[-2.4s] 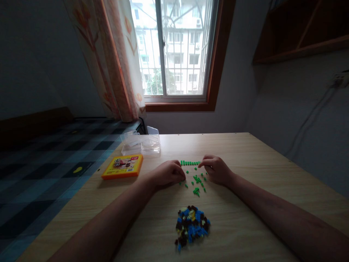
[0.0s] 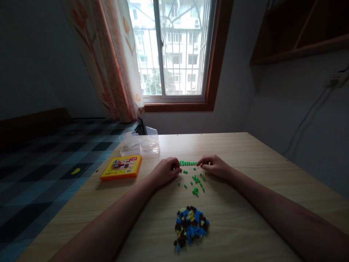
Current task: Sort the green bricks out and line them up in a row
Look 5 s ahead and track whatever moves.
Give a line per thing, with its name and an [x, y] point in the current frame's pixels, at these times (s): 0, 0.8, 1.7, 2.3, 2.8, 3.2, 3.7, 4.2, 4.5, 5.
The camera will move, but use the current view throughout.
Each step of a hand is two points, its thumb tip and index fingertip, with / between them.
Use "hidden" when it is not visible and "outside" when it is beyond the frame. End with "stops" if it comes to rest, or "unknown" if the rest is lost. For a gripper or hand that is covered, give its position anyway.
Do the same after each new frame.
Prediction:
small green brick: hidden hidden hidden hidden hidden hidden hidden hidden [196, 188] [202, 175]
right hand: [202, 166]/[197, 167] [204, 174]/[198, 177] [205, 172]/[196, 176] [206, 172]/[197, 176] [204, 181]/[196, 185] [200, 187]/[196, 189] [204, 187]/[199, 188] [202, 184]/[199, 188] [200, 189]/[196, 190] [205, 175]/[202, 177]

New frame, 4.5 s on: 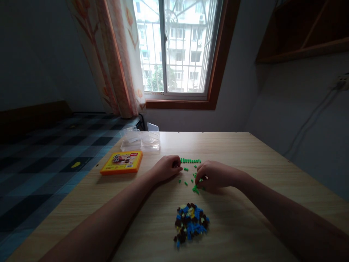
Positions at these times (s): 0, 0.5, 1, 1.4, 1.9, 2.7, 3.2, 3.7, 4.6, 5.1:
small green brick: [196, 186] [202, 173] [210, 170] hidden hidden hidden [210, 171] [210, 171] [208, 167] [203, 161]
right hand: [200, 187]/[196, 187] [206, 173]/[203, 175] [214, 170]/[210, 172] [206, 187]/[202, 190] [204, 185]/[202, 189] [204, 171]/[200, 173] [213, 158]/[210, 159] [212, 159]/[210, 158] [210, 165]/[201, 151] [206, 154]/[202, 147]

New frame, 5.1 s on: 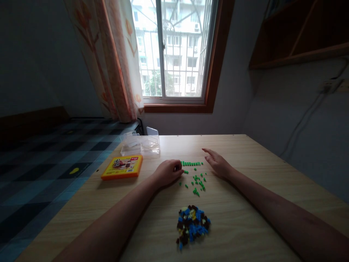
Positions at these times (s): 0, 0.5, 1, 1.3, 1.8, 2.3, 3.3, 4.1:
small green brick: [195, 170] [195, 170] [195, 170] [195, 170] [195, 170] [196, 169] [204, 164] [204, 164]
right hand: [206, 157]/[202, 150] [205, 163]/[202, 166] [205, 164]/[202, 167] [205, 164]/[202, 167] [205, 164]/[202, 167] [204, 171]/[196, 171] [208, 163]/[204, 165] [208, 162]/[203, 164]

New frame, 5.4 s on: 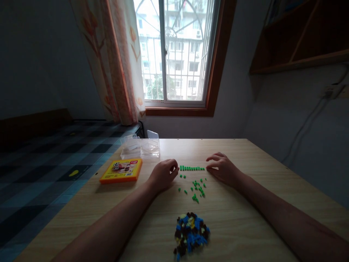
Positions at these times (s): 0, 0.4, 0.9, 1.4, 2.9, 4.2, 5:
small green brick: [184, 177] [184, 177] [184, 177] [184, 177] [210, 170] [208, 169] hidden
small green brick: [181, 176] [181, 176] [181, 176] [181, 176] [181, 176] [181, 176] [189, 177]
left hand: [176, 169]/[176, 172] [176, 169]/[176, 172] [176, 169]/[176, 172] [176, 169]/[176, 172] [177, 175]/[181, 176] stops
right hand: [208, 168]/[207, 171] [208, 168]/[207, 170] [207, 168]/[206, 170] [207, 167]/[205, 167] [212, 170]/[210, 172] [209, 166]/[207, 167] [194, 176]/[188, 176]

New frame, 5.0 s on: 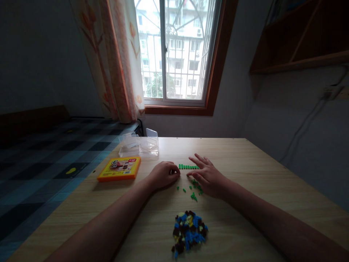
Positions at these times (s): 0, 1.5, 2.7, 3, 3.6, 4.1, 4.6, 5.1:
small green brick: [188, 175] [209, 168] [209, 168] [209, 168] hidden hidden hidden hidden
left hand: [178, 175]/[180, 177] [177, 175]/[179, 177] [178, 171]/[171, 177] [177, 172]/[169, 176] [177, 176]/[171, 180] [178, 175]/[171, 180] [181, 177]/[192, 178] [179, 179]/[191, 182]
right hand: [193, 175]/[187, 175] [212, 161]/[209, 167] [217, 154]/[222, 166] [217, 155]/[220, 166] [207, 171]/[208, 179] [213, 165]/[204, 171] [202, 178]/[194, 177] [203, 179]/[195, 179]

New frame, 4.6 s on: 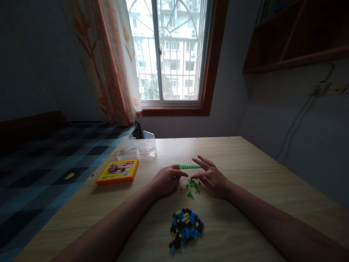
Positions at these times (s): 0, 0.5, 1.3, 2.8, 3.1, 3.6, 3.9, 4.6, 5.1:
small green brick: [181, 188] [181, 188] [181, 188] [181, 188] [182, 184] [183, 180] stops
left hand: [178, 177]/[189, 178] [176, 179]/[188, 181] [176, 178]/[186, 181] [180, 185]/[176, 182] [180, 184]/[184, 183] [179, 181]/[184, 178] stops
right hand: [198, 177]/[191, 176] [198, 177]/[192, 178] [199, 178]/[191, 176] [195, 177]/[188, 173] [195, 177]/[188, 178] [195, 177]/[188, 175] [200, 171]/[192, 174] [199, 175]/[193, 184] [197, 174]/[189, 172]

